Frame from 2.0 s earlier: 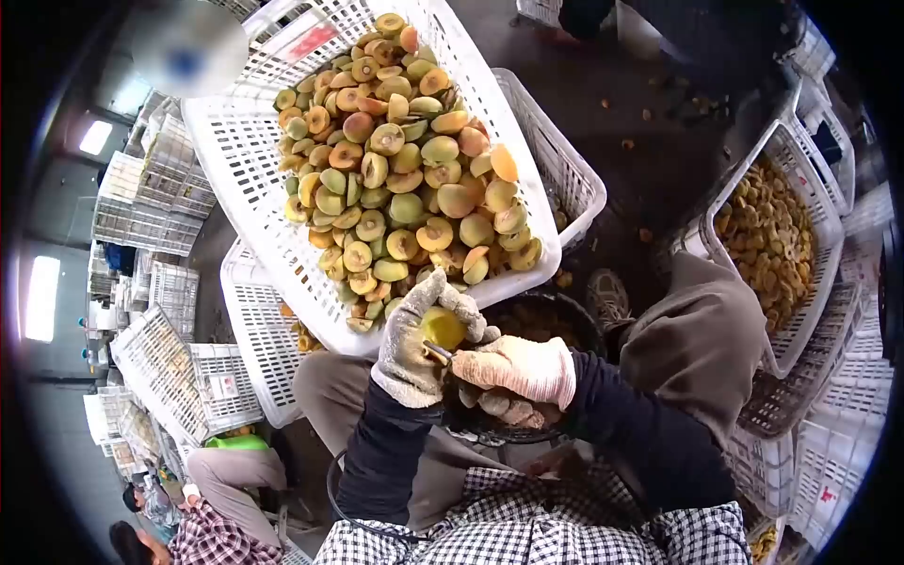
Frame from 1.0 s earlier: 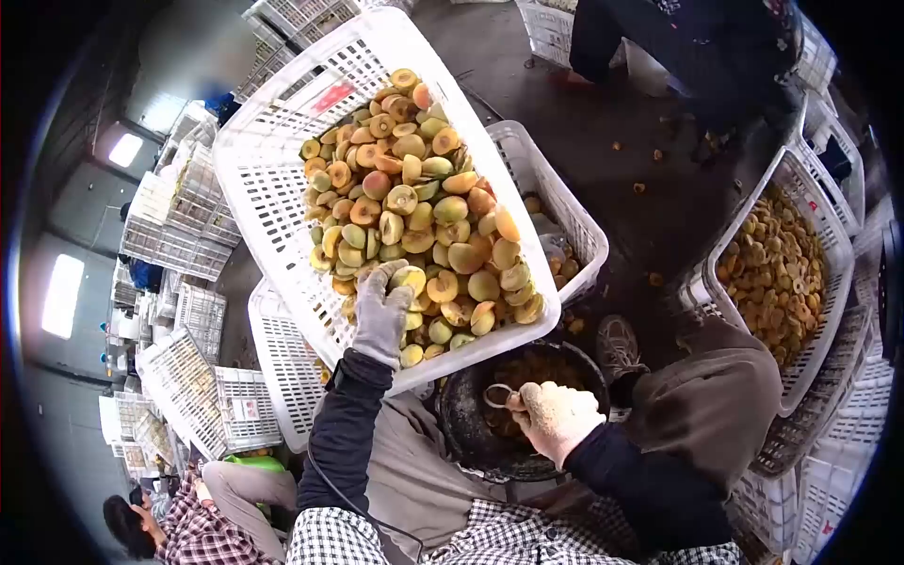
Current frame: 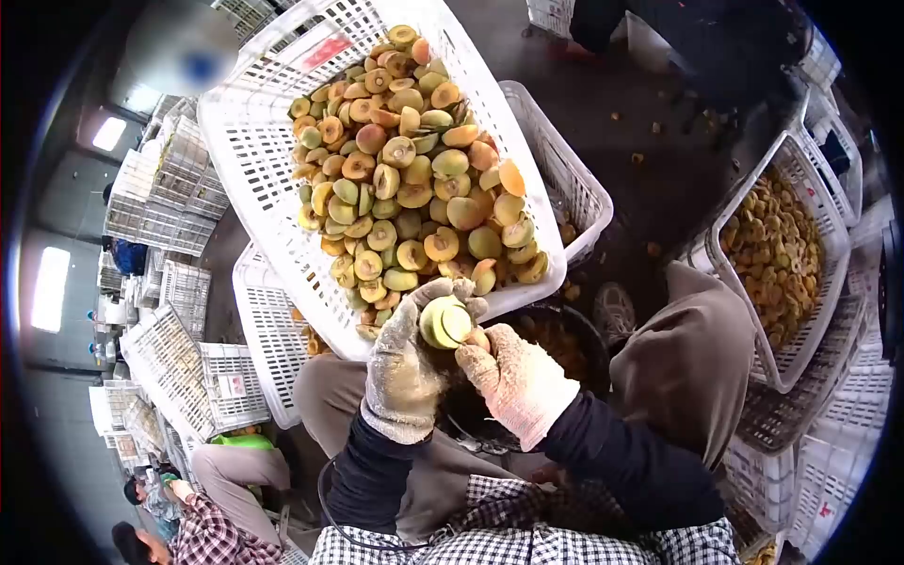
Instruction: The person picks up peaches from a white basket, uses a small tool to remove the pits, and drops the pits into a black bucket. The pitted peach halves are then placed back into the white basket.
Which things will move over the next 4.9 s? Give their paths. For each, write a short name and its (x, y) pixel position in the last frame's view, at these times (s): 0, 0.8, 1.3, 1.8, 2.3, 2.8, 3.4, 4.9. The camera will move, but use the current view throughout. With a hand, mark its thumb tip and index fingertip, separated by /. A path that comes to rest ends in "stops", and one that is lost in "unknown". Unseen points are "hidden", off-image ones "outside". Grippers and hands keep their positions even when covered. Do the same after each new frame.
metal loop pitting tool: (472, 335) (454, 351) (453, 362) (460, 370) (464, 373) (464, 375) (468, 379) (475, 376)
yellow-green peach half: (445, 322) (426, 345) (429, 353) (430, 356) (443, 352) (446, 352) (456, 361) (469, 360)
left hand: (403, 301)/(448, 286) (404, 311)/(439, 319) (402, 319)/(437, 327) (420, 318)/(447, 337) (441, 318)/(459, 338) (433, 302)/(460, 338) (462, 317)/(463, 338) (483, 326)/(478, 344)
right hand: (465, 352)/(477, 345) (447, 374)/(468, 359) (457, 389)/(470, 366) (463, 393)/(472, 380) (468, 390)/(482, 383) (463, 407)/(463, 400) (466, 413)/(463, 405) (475, 404)/(477, 385)

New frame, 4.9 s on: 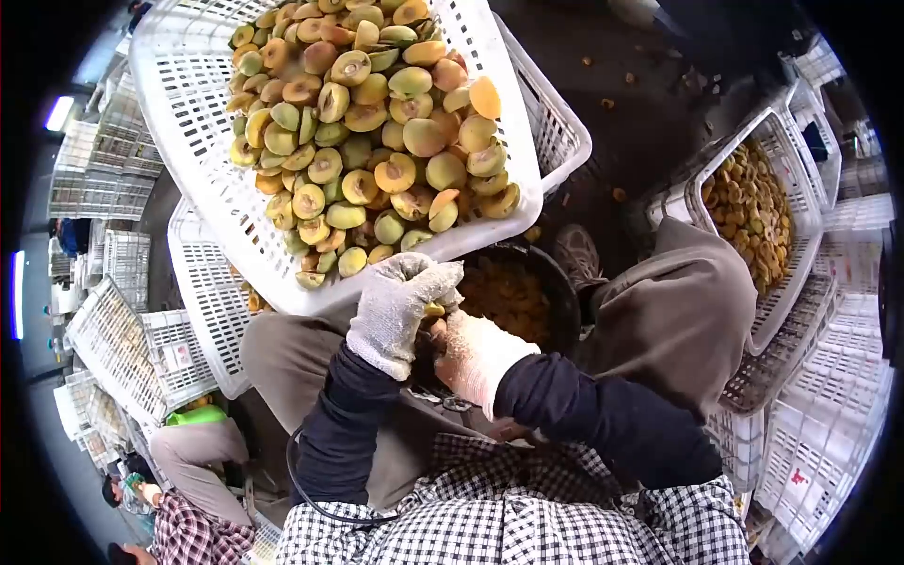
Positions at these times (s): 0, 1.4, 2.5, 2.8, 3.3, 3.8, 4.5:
metal loop pitting tool: (438, 328) (544, 324) (381, 287) (361, 293) (382, 295) (480, 353) (468, 295)
orange-yellow peach half: hidden hidden (357, 267) (348, 269) (378, 267) (396, 293) hidden
left hand: (450, 268)/(444, 289) (343, 222)/(340, 204) (302, 224)/(368, 225) (306, 226)/(356, 235) (349, 225)/(388, 243) (376, 260)/(406, 261) (368, 197)/(352, 185)
right hand: (441, 361)/(441, 338) (552, 334)/(567, 327) (386, 301)/(402, 296) (363, 318)/(377, 307) (390, 296)/(407, 337) (486, 367)/(505, 362) (473, 302)/(491, 310)

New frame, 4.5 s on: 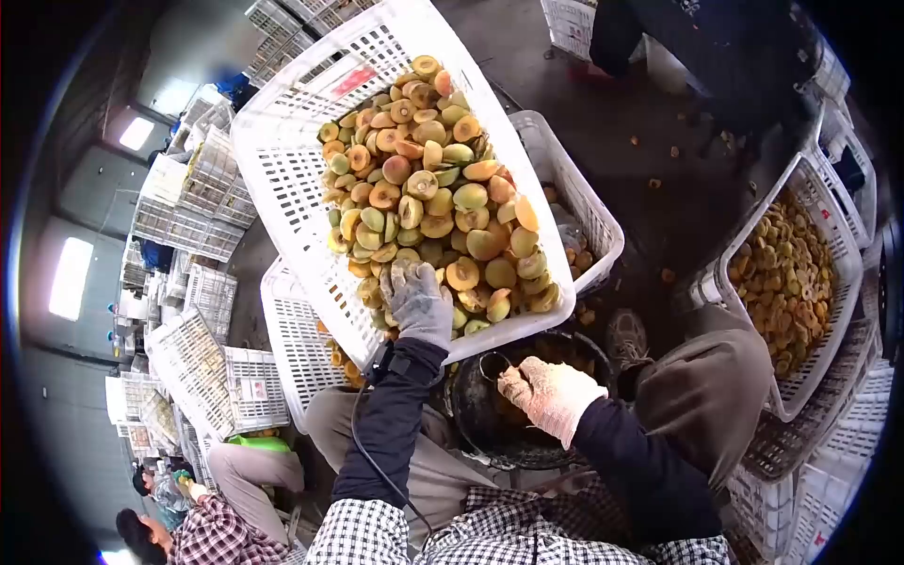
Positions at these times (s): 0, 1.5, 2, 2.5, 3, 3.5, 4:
metal loop pitting tool: (504, 373) (463, 380) (469, 386) (474, 399) (539, 409) (484, 367) (456, 370)
yellow-green peach half: hidden hidden hidden hidden hidden (404, 309) (436, 351)
left hand: (439, 289)/(426, 280) (420, 320)/(474, 340) (441, 326)/(474, 351) (458, 320)/(461, 350) (305, 317)/(293, 312) (407, 297)/(404, 288) (409, 309)/(454, 327)
right hand: (504, 378)/(523, 385) (463, 393)/(470, 393) (479, 387)/(480, 427) (485, 406)/(498, 441) (541, 416)/(557, 416) (480, 381)/(488, 383) (458, 402)/(467, 379)

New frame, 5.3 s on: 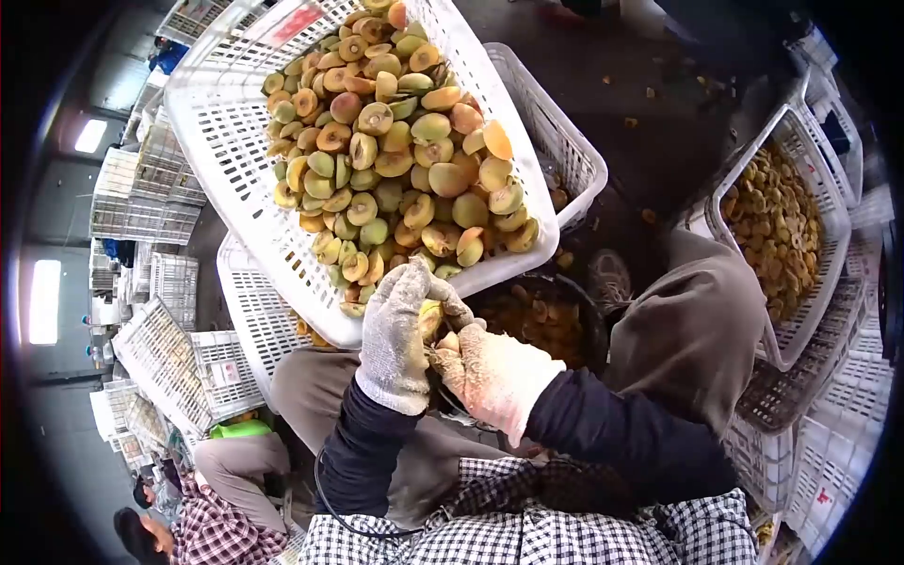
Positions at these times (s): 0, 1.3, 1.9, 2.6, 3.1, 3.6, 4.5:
metal loop pitting tool: (442, 343) (549, 325) (464, 325) (463, 337) (464, 339) (470, 345) (481, 351)
yellow peach half: hidden hidden (430, 293) (439, 324) (453, 323) (462, 329) (482, 326)
left hand: (418, 267)/(446, 301) (450, 249)/(421, 239) (387, 251)/(437, 251) (412, 276)/(448, 286) (420, 268)/(469, 289) (454, 277)/(484, 308) (473, 279)/(501, 306)
right hand: (448, 357)/(464, 366) (555, 331)/(566, 337) (457, 347)/(474, 338) (462, 357)/(476, 348) (465, 348)/(466, 367) (462, 376)/(457, 370) (486, 354)/(494, 403)

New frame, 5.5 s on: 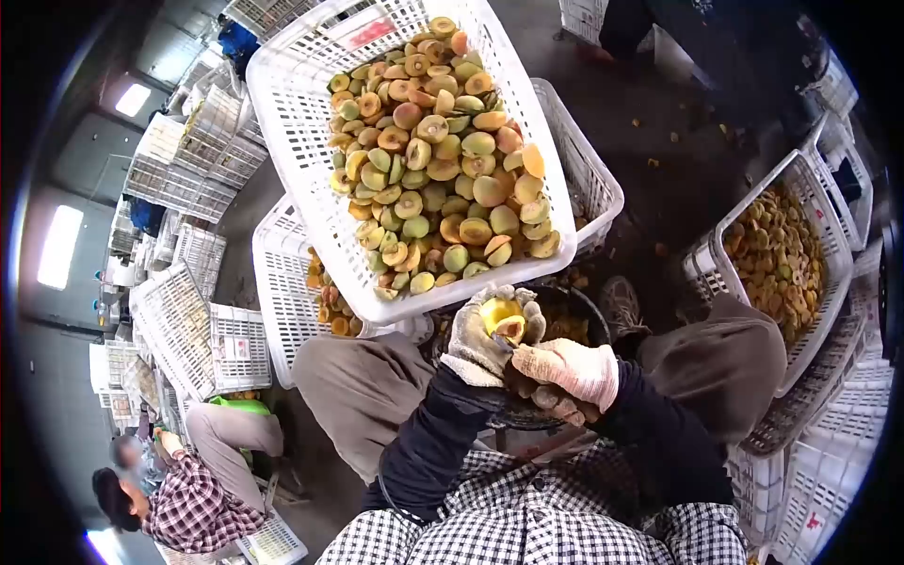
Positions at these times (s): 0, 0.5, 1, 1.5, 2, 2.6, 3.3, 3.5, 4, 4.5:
metal loop pitting tool: (510, 346) (557, 344) (550, 291) (492, 292) (481, 300) (482, 307) (486, 377) (548, 345) (588, 364) (487, 286)
yellow peach half: hidden hidden (479, 230) (469, 256) (471, 279) (481, 282) (394, 285) hidden hidden hidden
peach pit with yellow flesh: hidden hidden hidden (468, 260) (472, 281) (474, 325) (477, 371) (536, 338) hidden hidden
left hand: (488, 284)/(501, 292) (302, 260)/(307, 258) (488, 238)/(473, 223) (446, 218)/(485, 231) (453, 234)/(480, 255) (470, 236)/(490, 263) (370, 246)/(393, 256) (300, 228)/(291, 229) (466, 238)/(443, 219) (428, 219)/(470, 227)
right hand: (515, 356)/(534, 395) (559, 348)/(576, 352) (549, 304)/(556, 301) (493, 303)/(504, 309) (477, 316)/(489, 317) (483, 311)/(483, 352) (494, 383)/(506, 407) (551, 352)/(568, 359) (584, 372)/(600, 369) (491, 301)/(501, 300)

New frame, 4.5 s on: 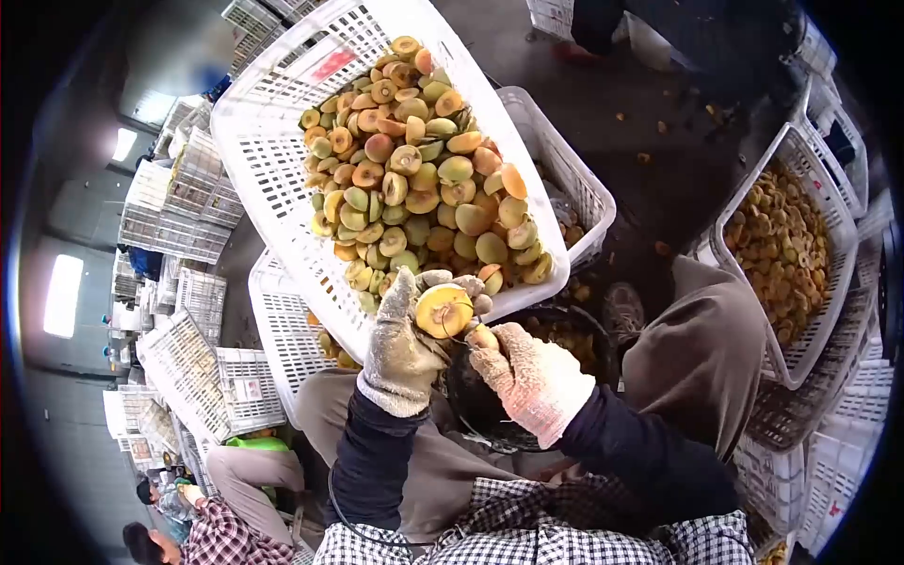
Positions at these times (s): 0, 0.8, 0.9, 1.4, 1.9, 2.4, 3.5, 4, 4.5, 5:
metal loop pitting tool: (473, 333) (464, 351) (463, 350) (471, 362) (483, 352) (516, 394) (488, 353) (480, 350) (472, 365) (481, 374)
orange-yellow peach half: (444, 311) (450, 339) (451, 339) (467, 337) (479, 340) (316, 318) hidden hidden hidden hidden
pale yellow peach half: hidden hidden hidden hidden hidden hidden (449, 321) (458, 338) (466, 350) (481, 352)
peach pit with yellow flesh: (445, 312) (453, 340) (453, 338) (464, 343) (483, 369) (498, 389) hidden hidden hidden hidden
left hand: (401, 273)/(447, 274) (428, 293)/(463, 307) (433, 293)/(464, 313) (444, 289)/(479, 307) (470, 294)/(494, 322) (294, 290)/(307, 284) (442, 339)/(457, 279) (418, 297)/(471, 309) (439, 308)/(469, 328) (469, 299)/(492, 335)
right hand: (477, 351)/(490, 343) (463, 371)/(465, 365) (465, 358)/(469, 396) (477, 371)/(495, 384) (496, 360)/(504, 401) (511, 402)/(533, 407) (479, 377)/(494, 372) (477, 362)/(498, 359) (472, 372)/(479, 398) (475, 388)/(480, 392)

